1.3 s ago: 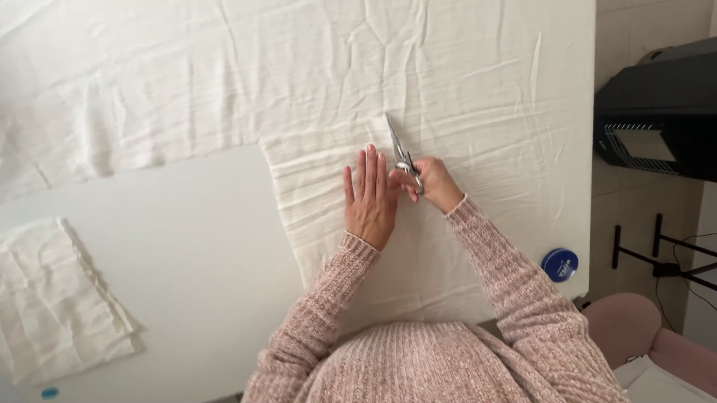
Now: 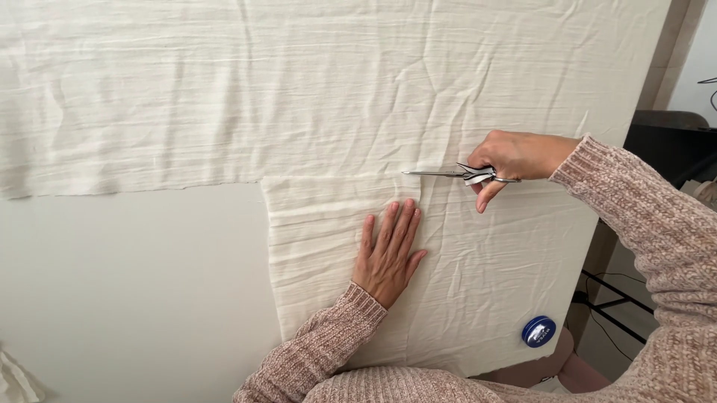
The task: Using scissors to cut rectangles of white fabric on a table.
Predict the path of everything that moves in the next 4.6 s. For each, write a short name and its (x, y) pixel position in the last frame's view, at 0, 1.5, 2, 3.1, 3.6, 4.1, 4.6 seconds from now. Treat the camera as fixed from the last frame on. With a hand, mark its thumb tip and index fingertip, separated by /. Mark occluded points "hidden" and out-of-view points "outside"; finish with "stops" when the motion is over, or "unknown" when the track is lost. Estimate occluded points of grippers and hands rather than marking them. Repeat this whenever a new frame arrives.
metal scissors: (465, 174) (430, 179) (420, 178) (380, 183) (369, 181) (348, 186) (339, 184)
right hand: (478, 215)/(487, 191) (447, 223)/(454, 194) (436, 223)/(445, 194) (401, 230)/(423, 190) (392, 227)/(416, 186) (371, 232)/(394, 190) (361, 229)/(381, 189)

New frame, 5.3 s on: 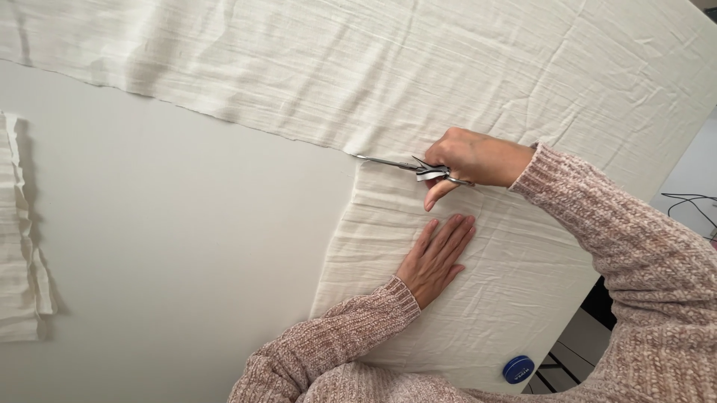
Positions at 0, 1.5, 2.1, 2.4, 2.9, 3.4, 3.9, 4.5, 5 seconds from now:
metal scissors: (418, 169) (527, 177) stops
thin white fabric rectangle: (389, 264) (355, 266) (416, 280) (411, 390) outside hidden hidden (421, 323) (421, 323)
left hand: (462, 264)/(473, 225) (335, 140)/(332, 137) (374, 290)/(380, 282) outside unknown
right hand: (426, 214)/(450, 181) (435, 275)/(447, 262) (412, 319)/(437, 277) (428, 374)/(425, 337) outside unknown

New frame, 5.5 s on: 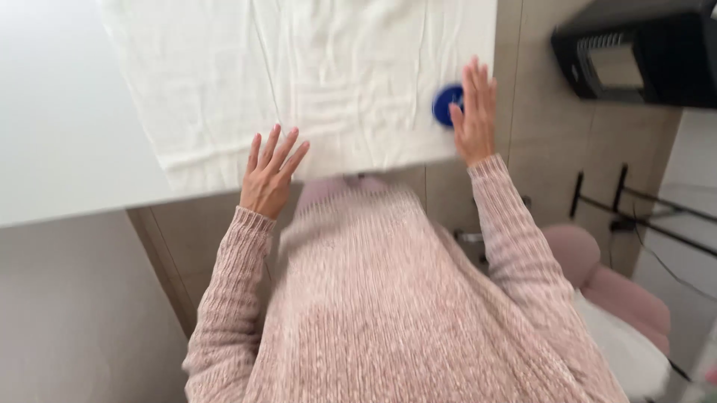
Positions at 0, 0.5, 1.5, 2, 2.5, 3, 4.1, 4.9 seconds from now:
thin white fabric rectangle: (370, 54) (370, 54) (463, 83) (415, 74) (386, 68) (367, 64) (351, 84) (368, 109)
wrinkled white fabric rectangle: (196, 67) (196, 67) (196, 67) (196, 67) (196, 67) (211, 31) (214, 116) (214, 116)
left hand: (276, 163)/(304, 139) outside (410, 126)/(416, 105) unknown
right hand: (450, 101)/(463, 67) outside (531, 62)/(536, 68) unknown

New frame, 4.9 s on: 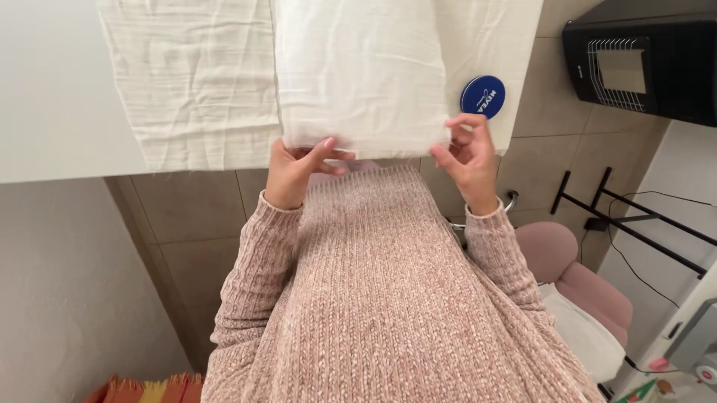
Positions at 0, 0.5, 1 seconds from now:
thin white fabric rectangle: (361, 69) (360, 76) (366, 83)
left hand: (334, 139)/(329, 132) (310, 138)/(311, 144) (316, 156)/(314, 154)
right hand: (429, 144)/(451, 119) (417, 139)/(429, 116) (420, 151)/(435, 126)

